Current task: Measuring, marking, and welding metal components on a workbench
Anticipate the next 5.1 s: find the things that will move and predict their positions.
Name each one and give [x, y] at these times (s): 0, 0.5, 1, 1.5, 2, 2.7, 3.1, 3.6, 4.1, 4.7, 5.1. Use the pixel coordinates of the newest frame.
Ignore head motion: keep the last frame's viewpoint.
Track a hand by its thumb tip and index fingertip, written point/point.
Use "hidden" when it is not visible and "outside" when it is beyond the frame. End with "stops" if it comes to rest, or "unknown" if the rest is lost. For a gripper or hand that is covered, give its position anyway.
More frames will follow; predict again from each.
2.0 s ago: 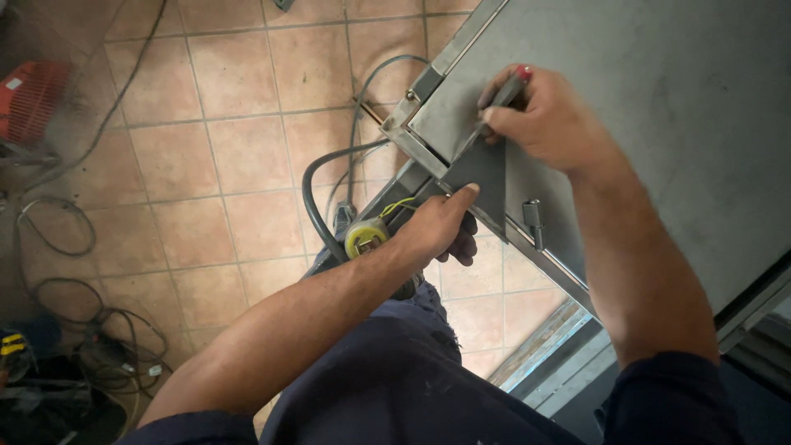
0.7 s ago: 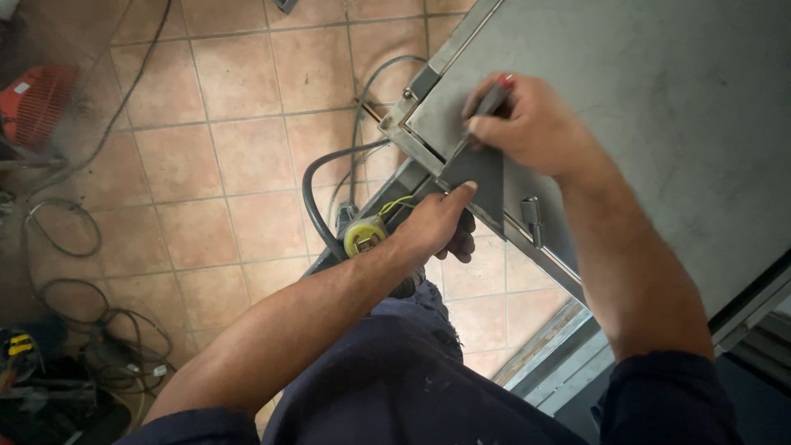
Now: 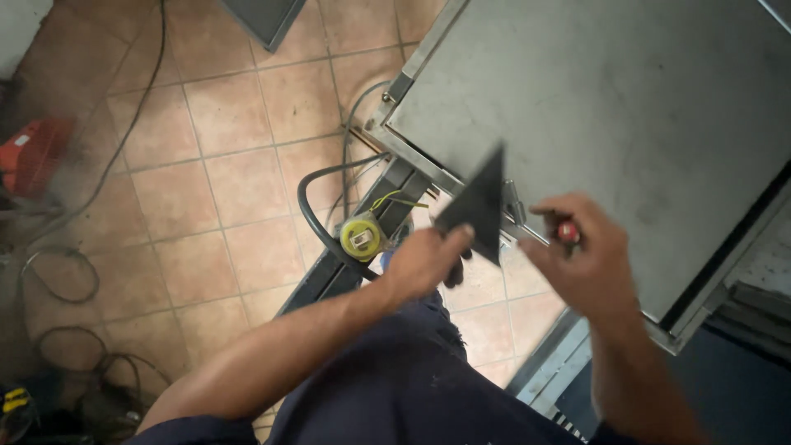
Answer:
dark triangular metal square: [478, 208] [525, 353] [538, 416] [566, 386] [635, 196] [623, 185] stops
red-capped marker: [562, 232] [568, 371] [569, 412] [592, 404] [664, 214] [663, 196] [666, 181] [658, 200] stops
small steel barrel hinge: [514, 201] [514, 201] [514, 201] [514, 201] [514, 201] [514, 201] [514, 201] [516, 200] [499, 202] [461, 176] [455, 173]
left hand: [466, 231]/[465, 269] [498, 363]/[461, 386] [510, 417]/[502, 415] [472, 393]/[480, 380] [420, 322]/[431, 312] [462, 289]/[471, 281] [460, 272]/[461, 263] [502, 187]/[504, 186] [471, 189]/[477, 184] [423, 201]/[425, 162] [422, 198]/[429, 160]
right hand: [515, 244]/[533, 215] [536, 349]/[536, 346] [544, 397]/[543, 410] [573, 382]/[576, 389] [643, 199]/[655, 219] [629, 195]/[657, 179] [656, 187]/[663, 174] [561, 229]/[585, 222] [501, 213]/[520, 203] [472, 185]/[477, 180] [469, 183]/[472, 178]

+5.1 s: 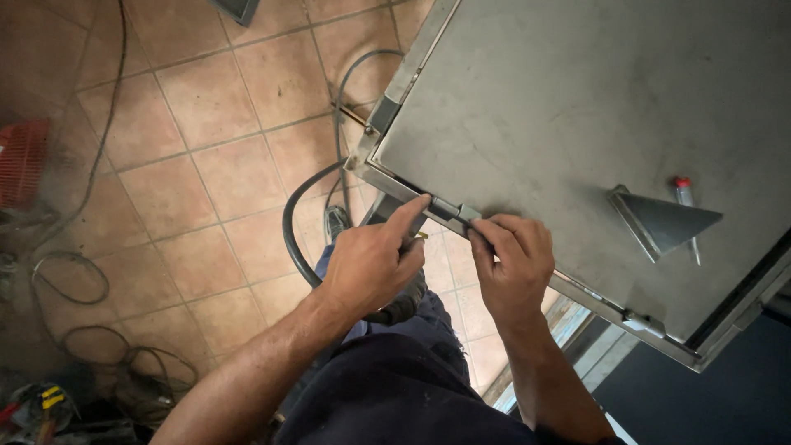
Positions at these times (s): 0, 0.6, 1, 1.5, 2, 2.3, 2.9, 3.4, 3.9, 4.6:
small steel barrel hinge: [455, 211] [447, 207] [448, 207] [449, 208] [448, 207] [446, 192] stops
left hand: [419, 246]/[424, 200] [400, 224]/[413, 188] [399, 221]/[417, 190] [397, 219]/[417, 192] [398, 220]/[416, 191] [389, 232]/[401, 194] [321, 365]/[330, 337] outside outside outside
right hand: [471, 225]/[474, 221] [461, 220]/[468, 215] [465, 220]/[471, 217] [469, 221]/[471, 222] [466, 222]/[469, 222] [476, 229]/[488, 225] [446, 343]/[449, 348] outside [85, 269]/[89, 268] outside

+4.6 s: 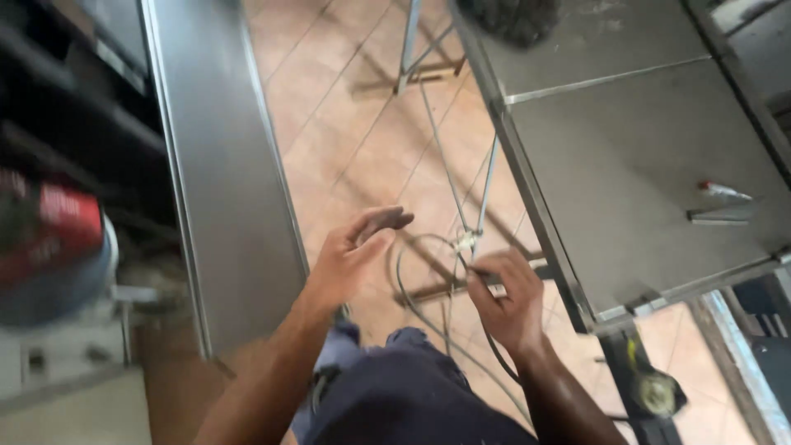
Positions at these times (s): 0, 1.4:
worn leather welding glove: [513, 17] outside
left hand: [389, 233]/[402, 211] outside/[477, 5]
right hand: [471, 270]/[472, 271] outside

